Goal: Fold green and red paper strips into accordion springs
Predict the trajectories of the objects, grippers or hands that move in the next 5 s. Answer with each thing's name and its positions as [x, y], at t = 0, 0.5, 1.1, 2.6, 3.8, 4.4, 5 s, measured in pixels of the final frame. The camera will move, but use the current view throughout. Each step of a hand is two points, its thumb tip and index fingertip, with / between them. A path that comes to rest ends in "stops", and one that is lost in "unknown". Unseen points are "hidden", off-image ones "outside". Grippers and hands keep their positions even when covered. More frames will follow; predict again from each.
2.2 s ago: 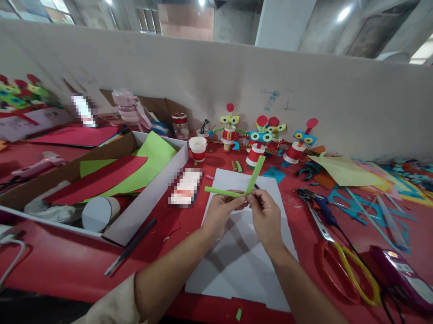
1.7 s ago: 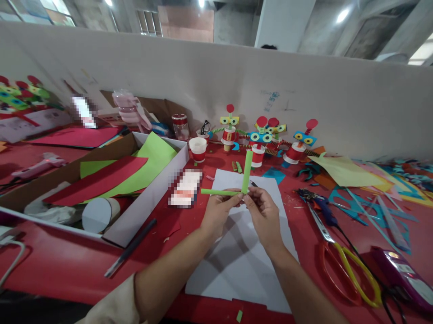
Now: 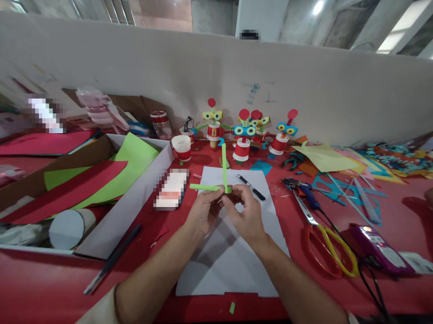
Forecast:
left hand: [227, 188]/[226, 188] [234, 193]/[233, 188] [232, 191]/[232, 188] [233, 194]/[232, 192] [230, 190]/[226, 194] stops
right hand: [225, 198]/[228, 191] [234, 189]/[236, 189] [231, 193]/[234, 190] [231, 195]/[228, 191] [228, 195]/[227, 196] [231, 192]/[229, 189] [231, 192]/[229, 188]

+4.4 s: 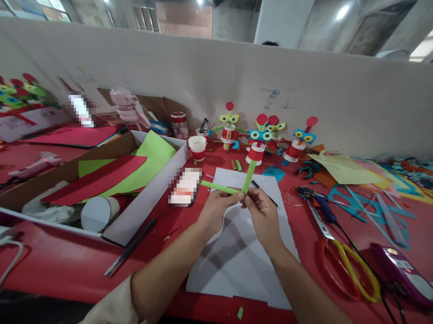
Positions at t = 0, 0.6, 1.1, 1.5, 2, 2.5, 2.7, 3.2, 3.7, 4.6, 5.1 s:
right hand: [245, 196]/[243, 192] [246, 196]/[244, 191] [244, 194]/[243, 191] [244, 196]/[243, 196] [248, 196]/[248, 198] [246, 194]/[246, 190] [247, 195]/[249, 199] [249, 195]/[250, 198] [248, 194]/[247, 195] [248, 194]/[246, 194] [246, 196]/[244, 194]

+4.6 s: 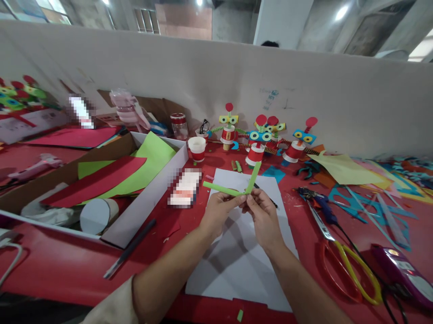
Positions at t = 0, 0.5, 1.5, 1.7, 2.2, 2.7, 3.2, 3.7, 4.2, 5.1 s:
left hand: [249, 197]/[248, 200] [245, 195]/[244, 199] [244, 194]/[244, 197] [246, 194]/[244, 198] [244, 194]/[244, 197] [246, 198]/[247, 200] [244, 197]/[241, 196] [248, 197]/[245, 200] [243, 193]/[240, 193] [247, 199]/[245, 192]
right hand: [248, 195]/[246, 195] [246, 197]/[243, 196] [243, 199]/[242, 194] [243, 199]/[244, 196] [245, 198]/[243, 192] [246, 195]/[244, 193] [247, 194]/[245, 193] [244, 200]/[244, 193] [239, 202]/[240, 187] [246, 196]/[245, 193]

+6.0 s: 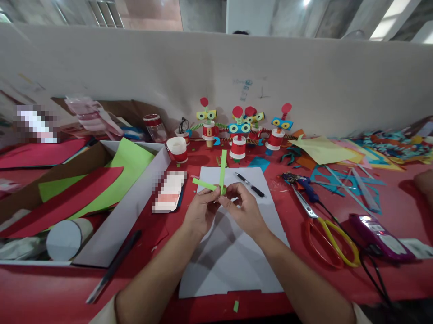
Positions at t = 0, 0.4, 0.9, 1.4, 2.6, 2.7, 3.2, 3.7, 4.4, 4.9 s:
left hand: [222, 189]/[218, 190] [225, 189]/[222, 194] [229, 188]/[228, 192] [228, 187]/[226, 198] [228, 192]/[227, 201] [227, 191]/[226, 200] [230, 190]/[231, 190] [230, 189]/[229, 192] [226, 188]/[224, 190] [227, 188]/[229, 190]
right hand: [219, 198]/[224, 194] [223, 194]/[223, 202] [228, 192]/[230, 204] [225, 191]/[226, 202] [227, 193]/[224, 188] [226, 194]/[222, 190] [228, 191]/[226, 183] [229, 191]/[232, 186] [227, 190]/[228, 185] [228, 191]/[227, 186]

